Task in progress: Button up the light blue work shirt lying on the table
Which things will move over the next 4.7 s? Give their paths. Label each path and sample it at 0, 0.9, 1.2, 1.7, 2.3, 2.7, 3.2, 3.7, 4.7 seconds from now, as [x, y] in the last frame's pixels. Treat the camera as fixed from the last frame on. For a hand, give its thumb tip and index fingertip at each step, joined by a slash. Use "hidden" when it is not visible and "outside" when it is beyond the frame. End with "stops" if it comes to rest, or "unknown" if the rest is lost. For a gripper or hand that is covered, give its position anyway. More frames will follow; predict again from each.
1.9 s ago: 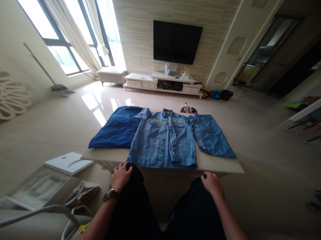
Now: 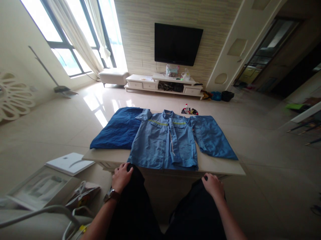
left hand: [132, 167]/[130, 163] [132, 167]/[130, 163] [132, 167]/[130, 163] [132, 167]/[130, 163] [132, 167]/[130, 163] [132, 167]/[130, 163] [143, 165]/[145, 161] [160, 147]/[159, 148] [164, 167]/[158, 174]
right hand: [204, 177]/[204, 178] [204, 177]/[204, 178] [204, 177]/[204, 178] [204, 178]/[204, 178] [204, 177]/[204, 178] [204, 177]/[204, 178] [198, 172]/[194, 173] [173, 153]/[178, 156] [174, 163]/[176, 157]

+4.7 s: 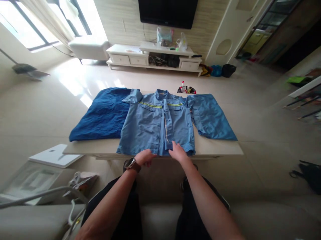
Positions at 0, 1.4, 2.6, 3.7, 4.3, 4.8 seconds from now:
left hand: [160, 154]/[153, 163] [158, 149]/[157, 151] [161, 145]/[162, 150] [162, 147]/[162, 152] [163, 142]/[159, 144] [161, 140]/[158, 143]
right hand: [171, 149]/[173, 143] [169, 137]/[171, 137] [163, 145]/[161, 145] [164, 145]/[161, 143] [162, 146]/[160, 146] [162, 144]/[161, 146]

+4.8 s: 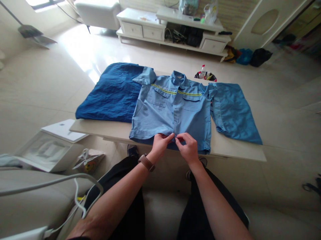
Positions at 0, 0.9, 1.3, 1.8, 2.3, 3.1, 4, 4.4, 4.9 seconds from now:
left hand: [178, 134]/[172, 136] [180, 134]/[171, 138] [179, 134]/[173, 138] [177, 133]/[173, 132] [180, 135]/[176, 136] [182, 142]/[177, 136] [179, 143]/[174, 133] stops
right hand: [177, 138]/[176, 140] [176, 138]/[176, 140] [178, 137]/[178, 141] [175, 137]/[177, 135] [178, 136]/[179, 137] [180, 137]/[182, 140] [177, 136]/[183, 141] [179, 138]/[181, 138] [178, 140]/[175, 140]

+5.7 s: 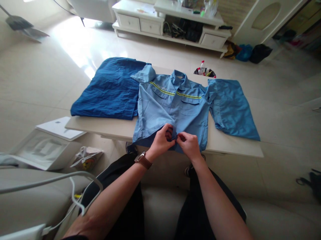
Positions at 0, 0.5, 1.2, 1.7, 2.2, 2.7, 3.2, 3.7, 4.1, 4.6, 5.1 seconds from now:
left hand: [175, 141]/[173, 131] [175, 133]/[170, 133] [177, 133]/[174, 135] [174, 131]/[170, 135] [178, 135]/[168, 141] [177, 140]/[172, 142] [175, 139]/[172, 142] [174, 141]/[170, 144] [173, 143]/[169, 145] [171, 134]/[170, 139] [156, 138]/[156, 135]
right hand: [178, 137]/[176, 139] [174, 137]/[174, 136] [177, 136]/[172, 137] [174, 136]/[173, 135] [177, 136]/[176, 137] [177, 138]/[176, 139] [176, 138]/[176, 139] [176, 139]/[175, 142] [176, 140]/[176, 142] [175, 140]/[174, 139] [176, 145]/[178, 144]

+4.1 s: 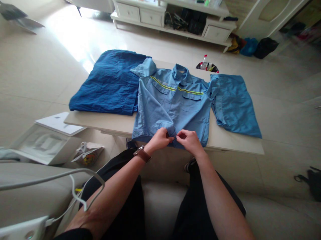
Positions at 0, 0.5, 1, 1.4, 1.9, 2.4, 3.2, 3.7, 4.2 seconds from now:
left hand: [174, 139]/[170, 141] [172, 130]/[171, 135] [157, 134]/[156, 131] [147, 135]/[156, 128] [125, 132]/[130, 127] [158, 138]/[161, 138] [167, 132]/[168, 132] [170, 130]/[172, 129] [173, 133]/[174, 131]
right hand: [176, 136]/[177, 139] [175, 136]/[174, 135] [177, 141]/[179, 140] [184, 135]/[185, 131] [166, 147]/[159, 143] [163, 152]/[165, 152] [174, 134]/[173, 135] [176, 132]/[174, 131] [176, 132]/[174, 131]

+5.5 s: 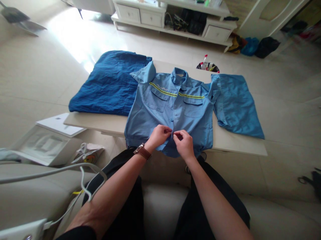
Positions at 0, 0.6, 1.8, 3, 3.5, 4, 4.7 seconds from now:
left hand: [170, 133]/[173, 132] [174, 132]/[170, 138] [175, 133]/[174, 129] [175, 134]/[175, 132] [174, 135]/[175, 134] [176, 131]/[172, 134] [176, 127]/[170, 134]

